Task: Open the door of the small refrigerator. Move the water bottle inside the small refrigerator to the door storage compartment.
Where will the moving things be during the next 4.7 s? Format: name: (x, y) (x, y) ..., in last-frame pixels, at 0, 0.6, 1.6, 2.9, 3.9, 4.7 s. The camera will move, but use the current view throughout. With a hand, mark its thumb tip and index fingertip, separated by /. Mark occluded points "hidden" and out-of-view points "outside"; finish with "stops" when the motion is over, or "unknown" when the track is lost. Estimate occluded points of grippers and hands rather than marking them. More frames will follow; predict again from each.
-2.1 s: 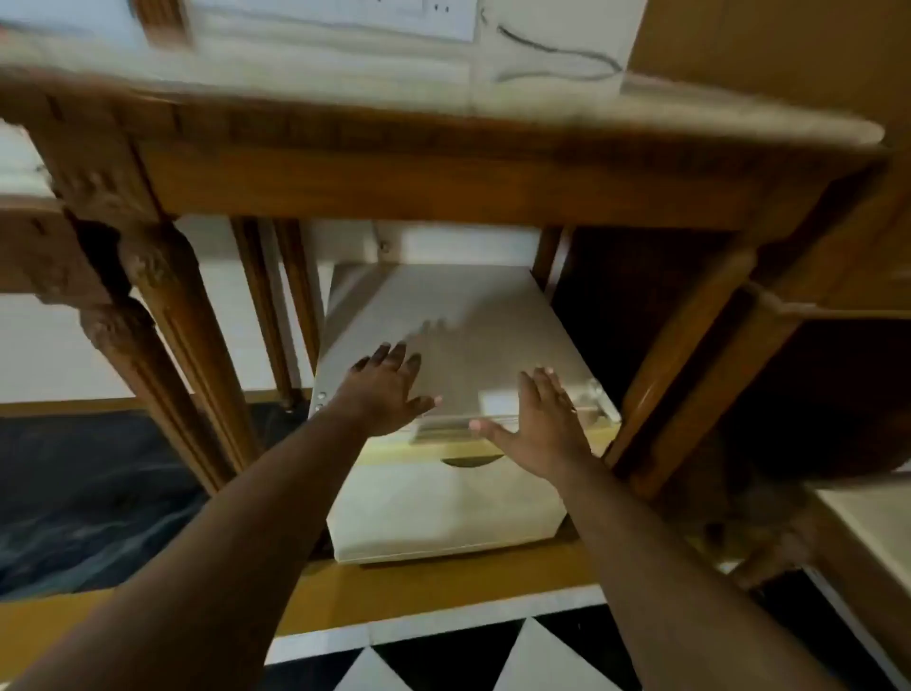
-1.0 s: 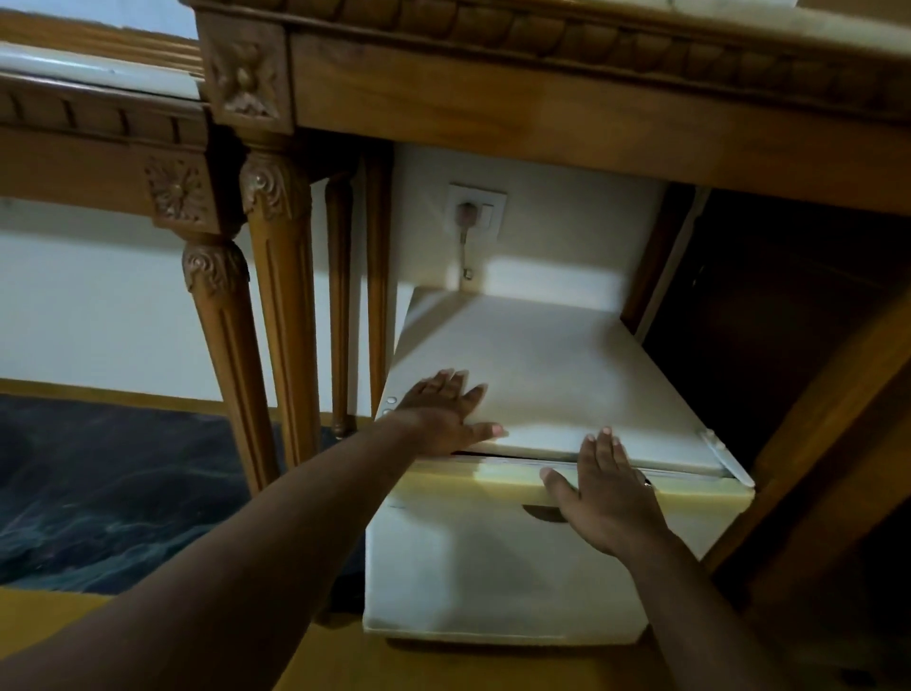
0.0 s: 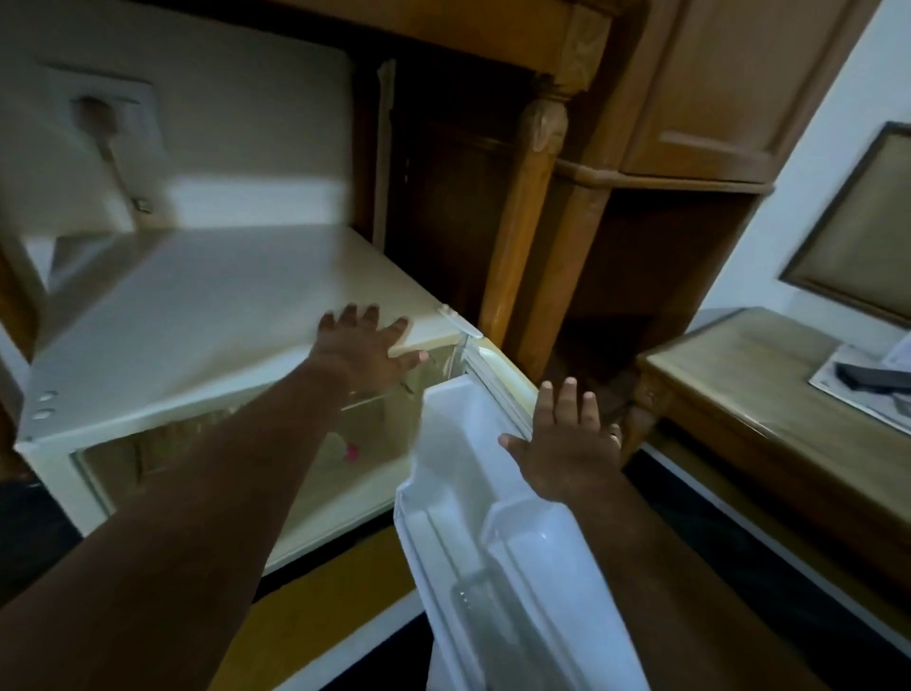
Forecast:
white mini fridge door: (520, 549) (610, 515) (617, 499) stops
clear water bottle with pink cap: (495, 630) (495, 630) (561, 575) (465, 488) stops
clear water bottle with pink cap: (336, 447) (336, 447) (336, 447) (336, 447) (305, 436) (356, 466)
left hand: (421, 354)/(404, 314) (411, 341)/(402, 306) (411, 342)/(400, 307) (377, 340)/(355, 306) (360, 338)/(336, 302) (367, 339)/(339, 301)
right hand: (507, 428)/(552, 377) (549, 397)/(593, 360) (574, 615)/(598, 593) (376, 461)/(396, 440) (334, 457)/(336, 452) (372, 432)/(375, 437)

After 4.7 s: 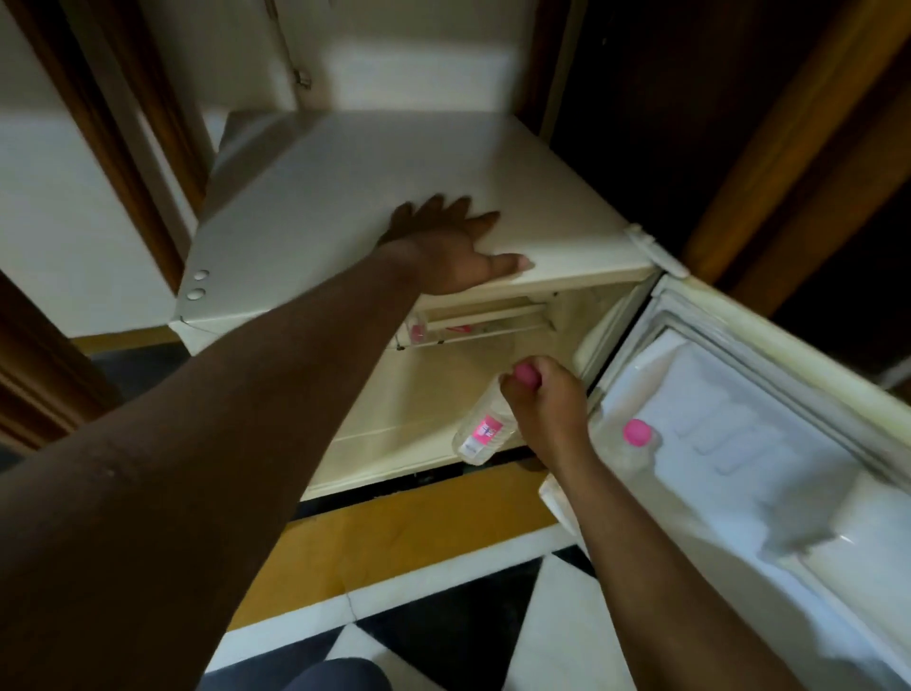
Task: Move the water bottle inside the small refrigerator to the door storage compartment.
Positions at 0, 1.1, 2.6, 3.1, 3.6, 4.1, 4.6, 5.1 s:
clear water bottle with pink cap: (494, 417) (640, 508) hidden hidden (644, 496) stops
clear water bottle with pink cap: (453, 331) (453, 331) hidden hidden (421, 400) (593, 509) (702, 564) (709, 547)
right hand: (510, 376)/(512, 382) (661, 474)/(674, 490) unknown

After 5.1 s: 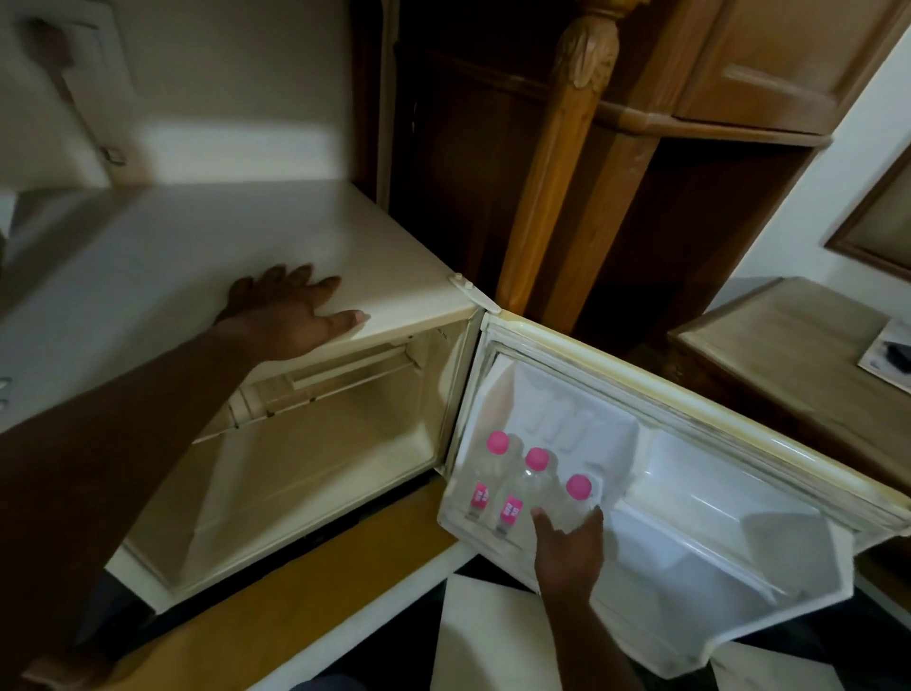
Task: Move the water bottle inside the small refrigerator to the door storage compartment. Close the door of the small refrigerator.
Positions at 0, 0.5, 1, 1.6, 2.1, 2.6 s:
white mini fridge door: (655, 499) (655, 499) (635, 526) (539, 582) (326, 552) (306, 457)
clear water bottle with pink cap: (561, 521) (560, 556) (560, 556) (560, 556) hidden hidden
left hand: (360, 315)/(333, 275) (359, 311)/(329, 270) (340, 307)/(278, 279) (333, 312)/(281, 279) (204, 324)/(138, 291) (194, 344)/(147, 301)
right hand: (535, 509)/(581, 512) (559, 424)/(599, 403) (585, 458)/(640, 395) (518, 509)/(559, 424) (333, 407)/(360, 330) (272, 339)/(300, 304)

